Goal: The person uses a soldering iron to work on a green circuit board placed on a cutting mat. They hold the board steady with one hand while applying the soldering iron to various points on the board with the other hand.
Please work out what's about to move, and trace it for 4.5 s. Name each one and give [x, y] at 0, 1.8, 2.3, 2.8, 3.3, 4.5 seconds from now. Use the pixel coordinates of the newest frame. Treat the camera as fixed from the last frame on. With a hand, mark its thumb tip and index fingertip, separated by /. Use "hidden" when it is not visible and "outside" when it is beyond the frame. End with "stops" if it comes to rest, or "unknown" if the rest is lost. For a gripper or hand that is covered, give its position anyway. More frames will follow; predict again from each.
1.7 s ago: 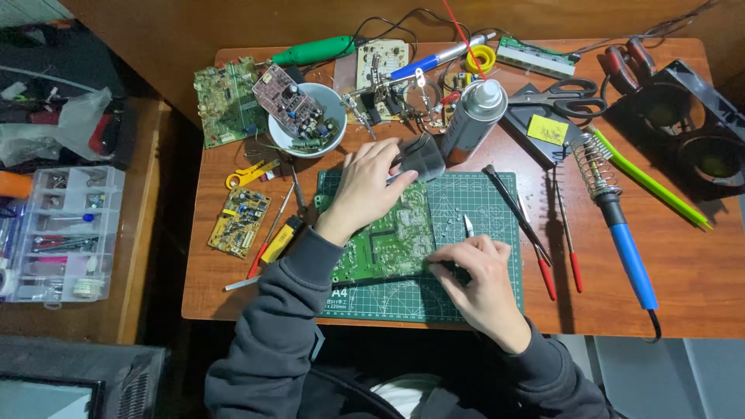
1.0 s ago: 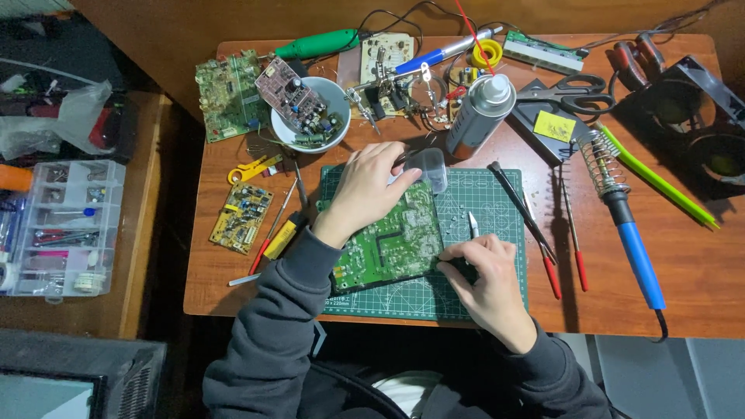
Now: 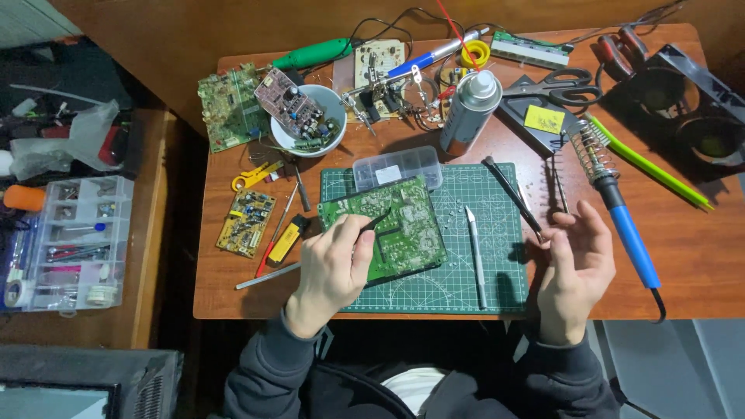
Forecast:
blue-handled soldering iron: [617, 212] [546, 282] [539, 291] [534, 295] [529, 302] [537, 289]
black curved tweezers: [371, 225] [391, 255] [394, 245] [394, 257] stops
left hand: [368, 234]/[368, 228] [390, 259]/[391, 244] [393, 251]/[393, 237] [405, 256]/[389, 229] [418, 262]/[389, 232] [425, 266]/[389, 229]
right hand: [558, 231]/[581, 206] [557, 280]/[542, 246] [504, 267]/[506, 272] [502, 266]/[510, 277] [494, 273]/[510, 285] [502, 266]/[511, 273]

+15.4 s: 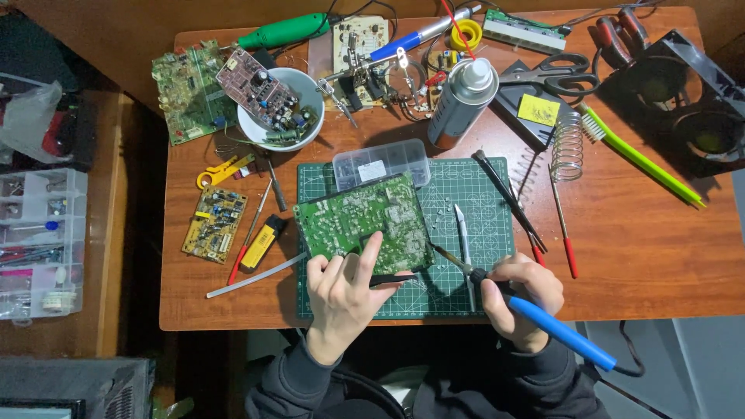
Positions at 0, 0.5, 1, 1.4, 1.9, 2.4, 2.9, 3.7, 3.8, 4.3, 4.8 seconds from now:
blue-handled soldering iron: [519, 305] [534, 320] [498, 311] [504, 308] [498, 299] [505, 298] [491, 306] stops
black curved tweezers: [387, 278] [339, 293] [328, 268] [329, 270] [323, 268] [325, 267] [326, 267] [341, 269] stops
left hand: [410, 271]/[378, 235] [358, 300]/[338, 280] [337, 269]/[330, 259] [343, 264]/[335, 264] [344, 267]/[327, 254] [345, 266]/[329, 254] [347, 269]/[329, 251] [368, 271]/[338, 253] stops
right hand: [485, 277]/[491, 280] [509, 294]/[512, 297] [464, 292]/[473, 288] [470, 283]/[473, 281] [468, 273]/[478, 275] [480, 272]/[493, 277] [459, 282]/[469, 289] stops

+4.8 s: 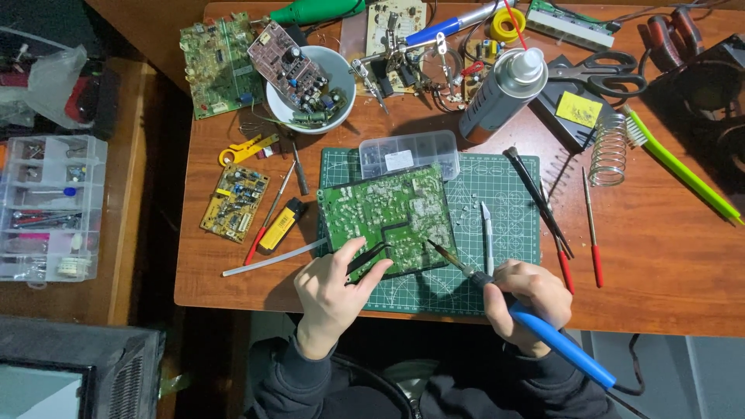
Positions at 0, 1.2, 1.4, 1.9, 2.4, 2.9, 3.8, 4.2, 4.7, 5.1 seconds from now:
blue-handled soldering iron: [519, 313] [515, 310] [515, 308] [518, 311] [529, 318] [535, 332] [508, 312] [513, 314] stops
right hand: [487, 284]/[495, 292] [485, 279]/[493, 289] [483, 279]/[492, 288] [487, 280]/[495, 290] [499, 289]/[508, 302] [497, 299]/[510, 315] [474, 286]/[485, 294] [480, 287]/[490, 297] [473, 286]/[485, 295] [484, 286]/[491, 296]

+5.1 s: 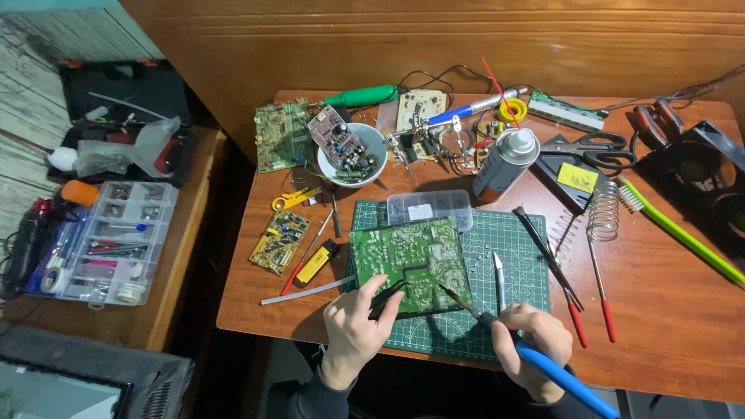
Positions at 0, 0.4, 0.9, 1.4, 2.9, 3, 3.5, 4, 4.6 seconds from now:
blue-handled soldering iron: [525, 350] [537, 353] [552, 359] [510, 357] [504, 354] [505, 352] [507, 353] stops
left hand: [401, 295]/[386, 279] [394, 305]/[381, 287] [419, 327]/[419, 310] [396, 297]/[393, 285] stops
right hand: [495, 322]/[503, 332] [509, 323]/[516, 334] [526, 329]/[529, 342] [471, 334]/[483, 334] [470, 331]/[479, 335] [472, 330]/[479, 334] [474, 330]/[484, 336] [477, 328]/[488, 332] [476, 329]/[488, 330]

